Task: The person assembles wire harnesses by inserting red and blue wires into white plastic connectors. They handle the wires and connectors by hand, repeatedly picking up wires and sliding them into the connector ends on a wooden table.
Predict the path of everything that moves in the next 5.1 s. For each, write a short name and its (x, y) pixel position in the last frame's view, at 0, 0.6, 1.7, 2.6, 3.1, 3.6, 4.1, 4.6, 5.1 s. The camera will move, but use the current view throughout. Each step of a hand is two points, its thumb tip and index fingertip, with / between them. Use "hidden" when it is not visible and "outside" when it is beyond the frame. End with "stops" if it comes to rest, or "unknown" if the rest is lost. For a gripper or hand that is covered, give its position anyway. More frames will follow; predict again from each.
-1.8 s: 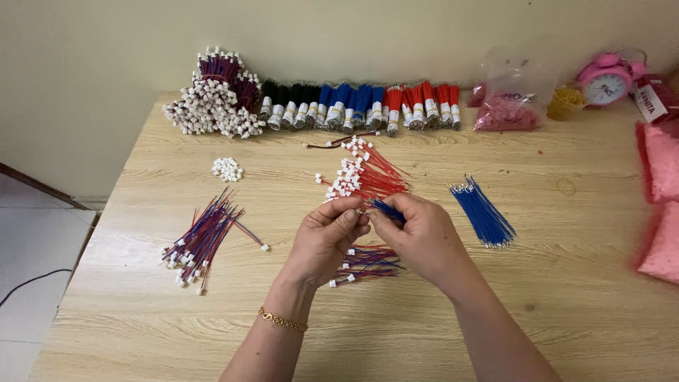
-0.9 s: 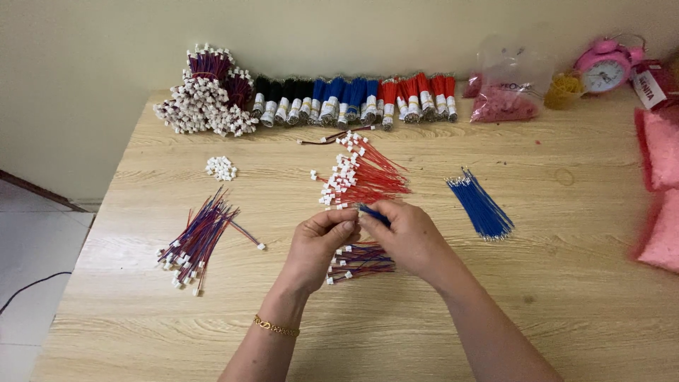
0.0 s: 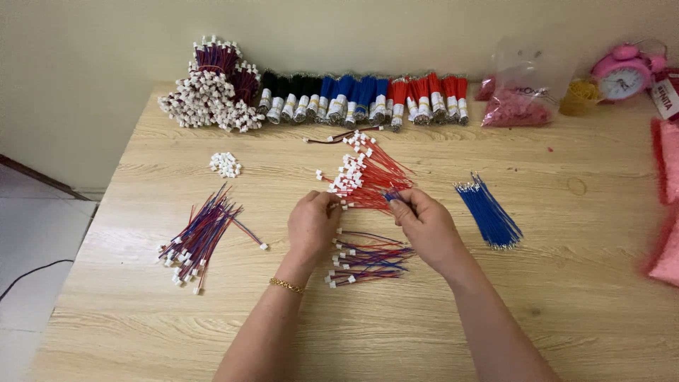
small bunch of blue wires: (396, 198) (394, 208) (401, 209) (390, 214) (421, 184) (392, 211) (393, 212) (403, 210) (397, 212)
red wire with white connector: (355, 206) (362, 205) (374, 209) (371, 217) (365, 247) hidden hidden hidden hidden
red wire with white connector: hidden hidden hidden hidden (363, 235) (363, 232) (361, 229) (371, 213) (373, 210)
left hand: (339, 209)/(337, 203) (358, 207)/(357, 195) (363, 209)/(368, 201) (363, 214)/(366, 205) (340, 247)/(348, 243) (346, 226)/(340, 224) (344, 237)/(343, 232) (361, 214)/(365, 195) (357, 206)/(364, 197)
right hand: (396, 201)/(392, 206) (382, 212)/(376, 211) (383, 217)/(382, 212) (372, 216)/(380, 219) (413, 187)/(413, 210) (385, 218)/(384, 216) (384, 221)/(382, 220) (381, 217)/(381, 214) (378, 215)/(383, 217)

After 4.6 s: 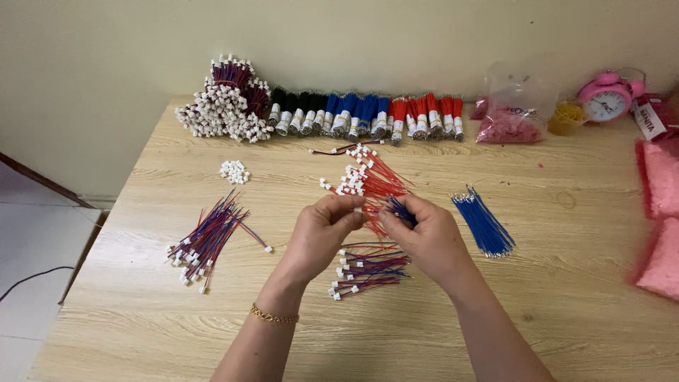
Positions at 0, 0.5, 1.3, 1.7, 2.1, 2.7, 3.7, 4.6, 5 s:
small bunch of blue wires: (402, 211) (396, 212) (391, 212) (390, 211) (426, 183) (408, 212) (401, 214) (389, 216) (424, 191)
red wire with white connector: (372, 215) (374, 211) (374, 213) (371, 214) (369, 243) hidden hidden hidden hidden
red wire with white connector: hidden hidden hidden hidden hidden (358, 219) (376, 219) (373, 218) (370, 244)
left hand: (362, 216)/(366, 199) (359, 209)/(366, 201) (358, 209)/(366, 204) (364, 211)/(369, 207) (344, 242)/(346, 240) (343, 221)/(341, 217) (362, 208)/(370, 216) (366, 214)/(372, 216) (350, 236)/(349, 231)
right hand: (381, 217)/(381, 214) (379, 213)/(383, 216) (379, 213)/(385, 213) (376, 212)/(379, 214) (419, 189)/(410, 201) (392, 212)/(391, 211) (388, 220)/(389, 219) (377, 222)/(381, 221) (417, 192)/(416, 215)

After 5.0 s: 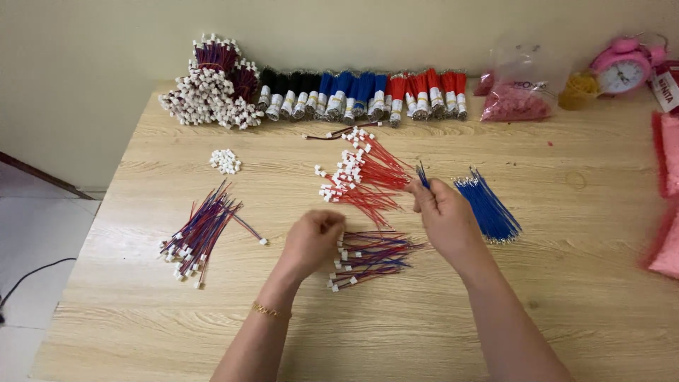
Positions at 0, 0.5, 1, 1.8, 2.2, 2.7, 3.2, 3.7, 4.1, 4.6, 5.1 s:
small bunch of blue wires: (423, 178) (410, 187) (402, 195) (402, 207) (400, 206) (402, 207) (400, 207) (392, 211) (389, 211) (386, 211) (419, 169)
red wire with white connector: hidden (352, 198) (358, 194) (377, 209) (375, 209) (377, 210) (377, 211) (372, 210) (369, 212) (368, 217) (370, 234)
left hand: (346, 226)/(346, 221) (333, 193)/(331, 189) (338, 184)/(335, 179) (372, 211)/(375, 203) (363, 207)/(369, 198) (363, 207)/(371, 201) (364, 207)/(371, 201) (360, 208)/(367, 200) (359, 209)/(364, 203) (363, 218)/(367, 211) (334, 213)/(335, 207)
right hand: (415, 180)/(415, 204) (408, 189)/(404, 198) (394, 197)/(390, 194) (383, 211)/(382, 208) (384, 213)/(387, 211) (387, 218)/(390, 215) (385, 218)/(388, 213) (377, 220)/(382, 217) (371, 220)/(376, 218) (370, 223)/(376, 220) (419, 179)/(414, 185)

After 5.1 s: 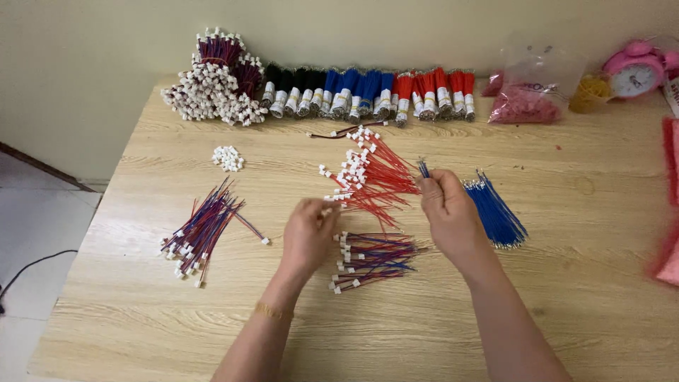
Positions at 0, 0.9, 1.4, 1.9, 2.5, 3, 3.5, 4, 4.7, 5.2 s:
small bunch of blue wires: (424, 171) (385, 202) (406, 209) (409, 209) (403, 210) (403, 208) (390, 216) (413, 207) (388, 209) (405, 216)
red wire with white connector: hidden (372, 207) (377, 213) (377, 211) (376, 212) (375, 213) (370, 235) hidden hidden hidden
red wire with white connector: hidden hidden hidden hidden hidden hidden hidden (356, 212) (372, 211) (377, 217)
left hand: (336, 214)/(337, 207) (366, 202)/(366, 192) (369, 209)/(374, 204) (362, 208)/(369, 200) (360, 209)/(368, 200) (364, 210)/(370, 203) (355, 237)/(361, 230) (334, 216)/(330, 208) (365, 211)/(366, 202) (369, 215)/(369, 211)
right hand: (424, 181)/(418, 187) (383, 206)/(380, 202) (383, 214)/(385, 208) (385, 215)/(390, 214) (382, 218)/(386, 215) (380, 216)/(381, 215) (383, 218)/(378, 228) (408, 207)/(406, 209) (386, 215)/(381, 207) (384, 220)/(382, 215)

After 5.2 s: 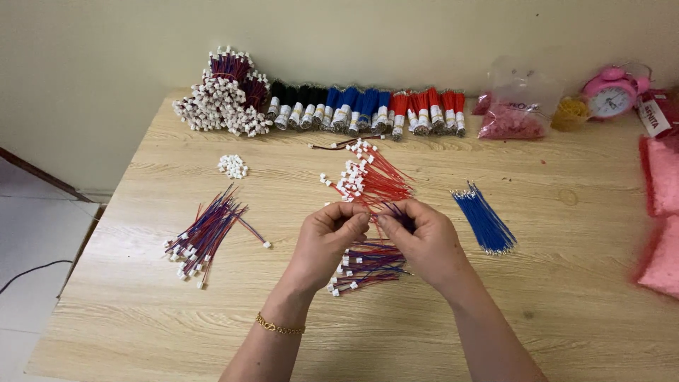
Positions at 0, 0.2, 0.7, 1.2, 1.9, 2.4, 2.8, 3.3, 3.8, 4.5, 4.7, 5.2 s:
small bunch of blue wires: (401, 216) (402, 215) (397, 215) (398, 213) (412, 201) (393, 208) (398, 217) (408, 219) (407, 221) (404, 220) (400, 221) (406, 212)
red wire with white connector: (376, 218) (374, 218) (372, 217) (374, 217) (368, 239) hidden hidden hidden hidden hidden hidden hidden
red wire with white connector: hidden hidden hidden hidden hidden (358, 213) (376, 217) (380, 214) (378, 219) (377, 218) (375, 217) (370, 237)
left hand: (367, 216)/(368, 213) (359, 216)/(364, 210) (358, 217)/(366, 209) (361, 216)/(367, 209) (330, 227)/(331, 215) (339, 210)/(336, 204) (372, 216)/(371, 206) (370, 217)/(374, 211) (363, 216)/(369, 208) (364, 216)/(371, 208) (367, 216)/(372, 208) (355, 235)/(353, 222)
right hand: (382, 219)/(380, 216) (385, 218)/(386, 216) (379, 220)/(381, 217) (384, 222)/(384, 219) (403, 200)/(397, 213) (394, 211)/(389, 208) (387, 217)/(383, 217) (386, 220)/(384, 216) (384, 224)/(388, 223) (385, 221)/(389, 222) (381, 219)/(384, 223) (399, 209)/(389, 214)

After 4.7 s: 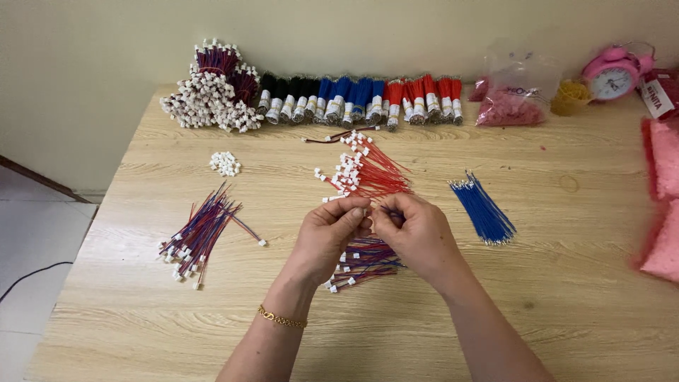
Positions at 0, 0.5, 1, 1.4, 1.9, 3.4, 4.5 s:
small bunch of blue wires: (395, 215) (401, 206) (406, 198) (391, 203) (398, 204) (401, 217) hidden
pile of red-blue wire harnesses: (363, 262) (363, 262) (363, 262) (363, 262) (363, 262) (363, 262) (377, 256)
red wire with white connector: (369, 212) (365, 231) hidden hidden hidden hidden hidden
red wire with white connector: hidden hidden (360, 207) (362, 202) (376, 200) (377, 209) (382, 231)
left hand: (361, 210)/(367, 202) (350, 231)/(348, 217) (346, 211)/(339, 203) (345, 194)/(342, 191) (363, 192)/(365, 190) (363, 203)/(368, 200) (370, 246)/(369, 230)
right hand: (375, 214)/(378, 218) (394, 203)/(384, 208) (400, 200)/(401, 201) (388, 205)/(385, 201) (391, 206)/(390, 201) (381, 217)/(384, 217) (408, 223)/(406, 217)

